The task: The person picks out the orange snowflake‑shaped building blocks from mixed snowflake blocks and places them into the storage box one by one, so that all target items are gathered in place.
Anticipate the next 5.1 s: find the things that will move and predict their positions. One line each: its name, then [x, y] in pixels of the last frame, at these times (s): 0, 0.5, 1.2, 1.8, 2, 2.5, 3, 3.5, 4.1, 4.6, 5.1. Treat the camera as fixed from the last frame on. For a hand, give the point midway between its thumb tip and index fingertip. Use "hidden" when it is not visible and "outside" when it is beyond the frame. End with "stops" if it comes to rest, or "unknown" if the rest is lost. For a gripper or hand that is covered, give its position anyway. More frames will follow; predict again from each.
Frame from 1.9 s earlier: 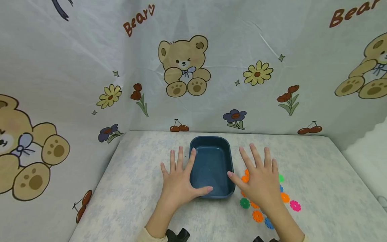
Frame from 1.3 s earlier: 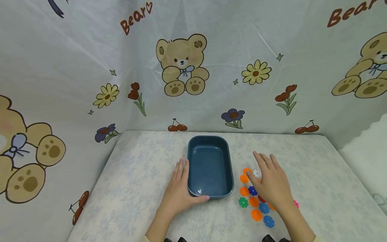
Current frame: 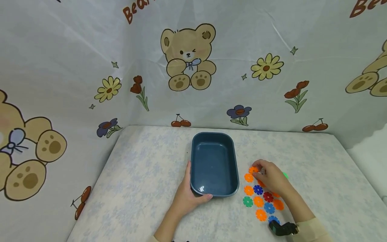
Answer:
orange snowflake block: [253, 171] [253, 171] [235, 150] [208, 154] [203, 154] stops
right hand: [256, 171] [253, 172] [236, 152] [209, 155] [204, 155] [203, 156] [205, 153] [226, 141] [251, 170] [251, 180] [251, 180]

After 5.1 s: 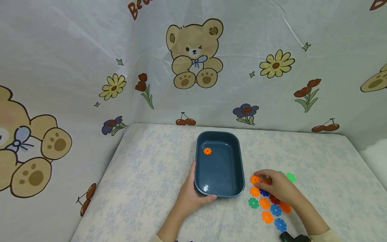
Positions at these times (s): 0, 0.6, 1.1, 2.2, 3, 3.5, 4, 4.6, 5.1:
orange snowflake block: [255, 179] [256, 173] [242, 153] [207, 160] stops
right hand: [257, 181] [258, 175] [245, 156] [209, 162] [210, 159] [241, 153] [270, 180] [269, 186] [270, 186]

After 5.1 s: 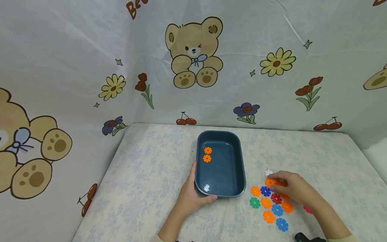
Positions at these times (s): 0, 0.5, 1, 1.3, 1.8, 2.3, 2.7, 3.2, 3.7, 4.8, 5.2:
orange snowflake block: [270, 182] [267, 174] [241, 158] [222, 162] [212, 166] [206, 165] stops
right hand: [271, 186] [269, 175] [244, 161] [224, 165] [213, 169] [209, 169] [209, 168] [209, 169] [239, 156] [260, 194] [260, 193]

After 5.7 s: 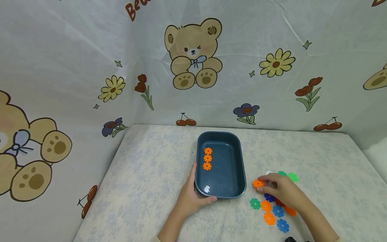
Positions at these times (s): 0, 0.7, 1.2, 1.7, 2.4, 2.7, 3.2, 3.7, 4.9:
orange snowflake block: [258, 184] [238, 161] [214, 173] [208, 177] [207, 172] stops
right hand: [260, 186] [241, 164] [215, 175] [210, 179] [214, 169] [249, 163] [284, 189] [282, 188] [280, 186]

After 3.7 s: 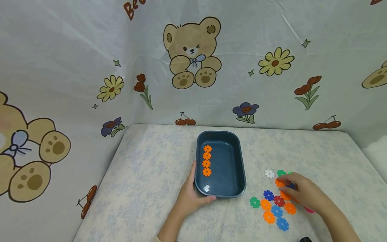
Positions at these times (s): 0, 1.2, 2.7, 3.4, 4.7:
orange snowflake block: [280, 182] [278, 181] [214, 180] [207, 184] [207, 184]
right hand: [281, 187] [279, 184] [214, 184] [214, 180] [287, 198]

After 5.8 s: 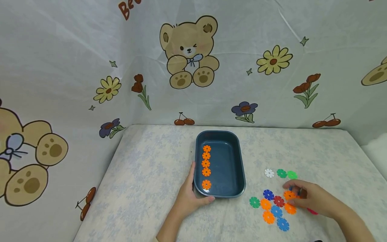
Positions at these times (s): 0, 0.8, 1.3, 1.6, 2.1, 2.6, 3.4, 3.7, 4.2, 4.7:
orange snowflake block: [290, 196] [290, 195] [284, 188] [267, 167] [236, 148] [226, 146] [225, 150] stops
right hand: [289, 197] [289, 197] [284, 190] [268, 169] [238, 151] [228, 148] [227, 151] [229, 152] [228, 146] [257, 155]

